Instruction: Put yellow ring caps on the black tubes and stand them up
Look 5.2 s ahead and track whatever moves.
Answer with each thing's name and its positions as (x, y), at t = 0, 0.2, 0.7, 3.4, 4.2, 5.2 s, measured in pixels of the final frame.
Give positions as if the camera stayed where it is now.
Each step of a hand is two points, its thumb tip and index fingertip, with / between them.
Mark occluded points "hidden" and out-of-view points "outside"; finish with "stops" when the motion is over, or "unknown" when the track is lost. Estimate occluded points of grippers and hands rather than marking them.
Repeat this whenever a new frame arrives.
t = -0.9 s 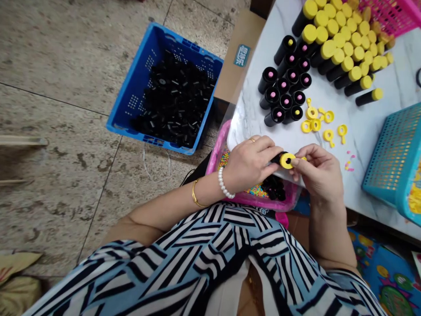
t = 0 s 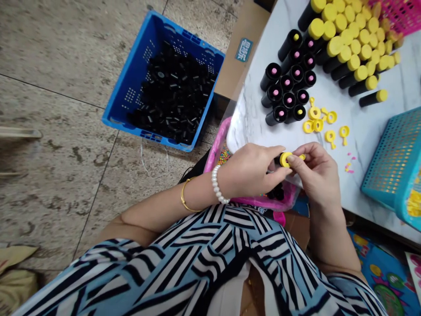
black tube: (279, 160) (281, 157) (286, 152) (367, 109) stops
black tube: hidden hidden hidden (265, 191) (279, 154) (279, 159)
yellow ring cap: (286, 160) (287, 161) (291, 154) (363, 112) stops
yellow ring cap: (330, 136) (330, 136) (330, 136) (330, 136) hidden (284, 161)
left hand: (288, 169)/(282, 165) (290, 158)/(288, 169) (289, 169)/(290, 158) (264, 197)/(273, 187) (281, 166)/(283, 142) (288, 151)/(280, 155)
right hand: (288, 158)/(295, 157) (289, 156)/(294, 156) (311, 160)/(303, 155) (341, 147)/(344, 140) unknown

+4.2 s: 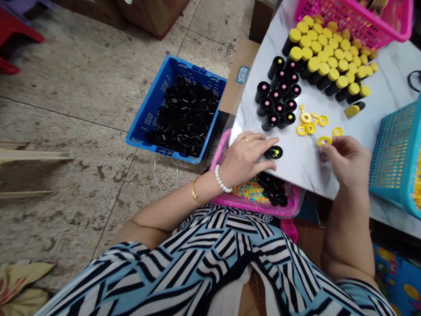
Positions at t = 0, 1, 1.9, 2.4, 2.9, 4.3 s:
black tube: (274, 153) (275, 157) (270, 155) (334, 97) (329, 94) (329, 94)
yellow ring cap: hidden (280, 158) (275, 152) (342, 92) (336, 90) (336, 90)
left hand: (278, 164)/(278, 143) (282, 149)/(276, 154) (277, 159)/(279, 153) (244, 181)/(243, 182) (245, 166)/(250, 165) (244, 194)/(250, 189)

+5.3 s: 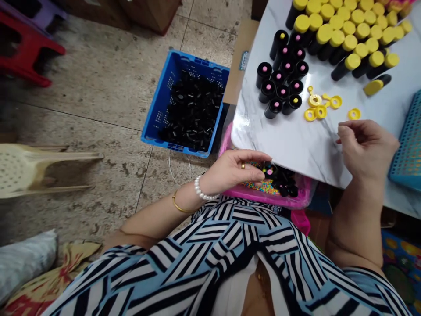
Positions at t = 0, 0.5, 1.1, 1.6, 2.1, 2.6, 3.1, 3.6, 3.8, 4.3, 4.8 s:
black tube: (267, 170) (276, 143) (270, 140) (284, 144) (285, 145) (288, 146) (284, 148) stops
yellow ring cap: (320, 112) (320, 112) (319, 129) (348, 124) (327, 138) (309, 150) (291, 147) stops
yellow ring cap: (310, 115) (310, 115) (309, 132) (323, 125) stops
left hand: (268, 176)/(270, 161) (278, 151)/(276, 139) (277, 154)/(277, 130) (290, 153)/(290, 134) (290, 154)/(288, 139) (293, 157)/(286, 141) (291, 154)/(286, 143) (293, 155)/(285, 147) (293, 154)/(285, 146) (294, 156)/(285, 145) (298, 156)/(287, 153)
right hand: (343, 128)/(341, 123) (318, 142)/(322, 133) (309, 135)/(317, 124) (345, 125)/(355, 105) (326, 132)/(318, 131) (311, 145)/(313, 143) (294, 142)/(293, 137) (293, 141)/(293, 138) (294, 141)/(294, 139) (295, 140)/(295, 137) (294, 142)/(295, 140)

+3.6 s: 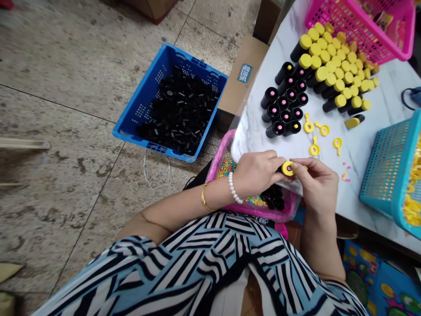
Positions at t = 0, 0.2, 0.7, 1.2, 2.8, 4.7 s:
black tube: (281, 169) (281, 168) (283, 168) (281, 168) (355, 116) (343, 113)
black tube: (276, 129) (276, 129) (276, 129) (276, 129) (276, 129) (249, 194)
yellow ring cap: (288, 168) (288, 167) (290, 167) (289, 167) (364, 113) (351, 110)
left hand: (289, 175)/(281, 166) (290, 175)/(282, 165) (290, 177)/(282, 165) (296, 178)/(284, 173) (275, 157)/(272, 146) (248, 198)/(258, 195)
right hand: (292, 163)/(291, 160) (292, 163)/(292, 161) (294, 162)/(293, 159) (292, 164)/(293, 162) (356, 110)/(362, 111) (343, 152)/(350, 144)

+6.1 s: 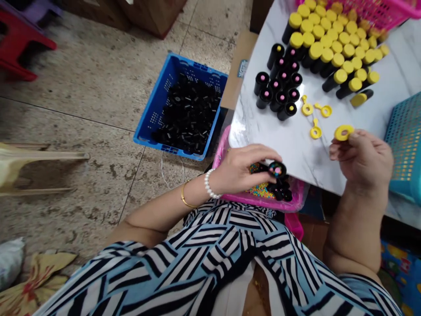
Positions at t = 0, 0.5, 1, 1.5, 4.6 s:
black tube: (274, 169) (277, 142) (274, 143) (277, 144) (349, 106)
yellow ring cap: (343, 133) (286, 140) (281, 140) (281, 139) (356, 104)
left hand: (276, 175)/(281, 163) (276, 147)/(278, 135) (273, 146)/(277, 135) (283, 135)/(284, 148) (263, 195)/(268, 182)
right hand: (343, 137)/(340, 138) (290, 140)/(286, 130) (287, 134)/(286, 132) (285, 133)/(282, 133) (359, 131)/(371, 118)

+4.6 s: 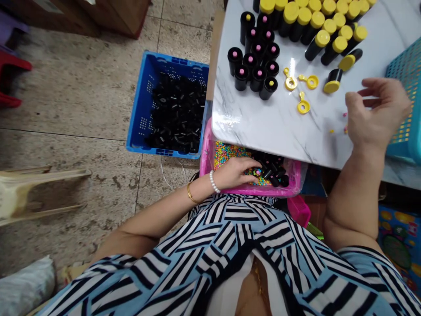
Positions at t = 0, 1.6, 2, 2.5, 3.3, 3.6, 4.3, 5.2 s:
black tube: (255, 171) (251, 174) (257, 155) (269, 131) (268, 133) (269, 135) (269, 135) (271, 140)
yellow ring cap: (303, 107) (303, 107) (303, 107) (299, 106) (275, 131) stops
left hand: (258, 183)/(262, 169) (252, 179)/(260, 169) (263, 162)/(266, 145) (276, 141)/(273, 123) (275, 138)/(272, 128) (275, 140)/(270, 132) (272, 126)/(277, 130) (270, 140)/(272, 135)

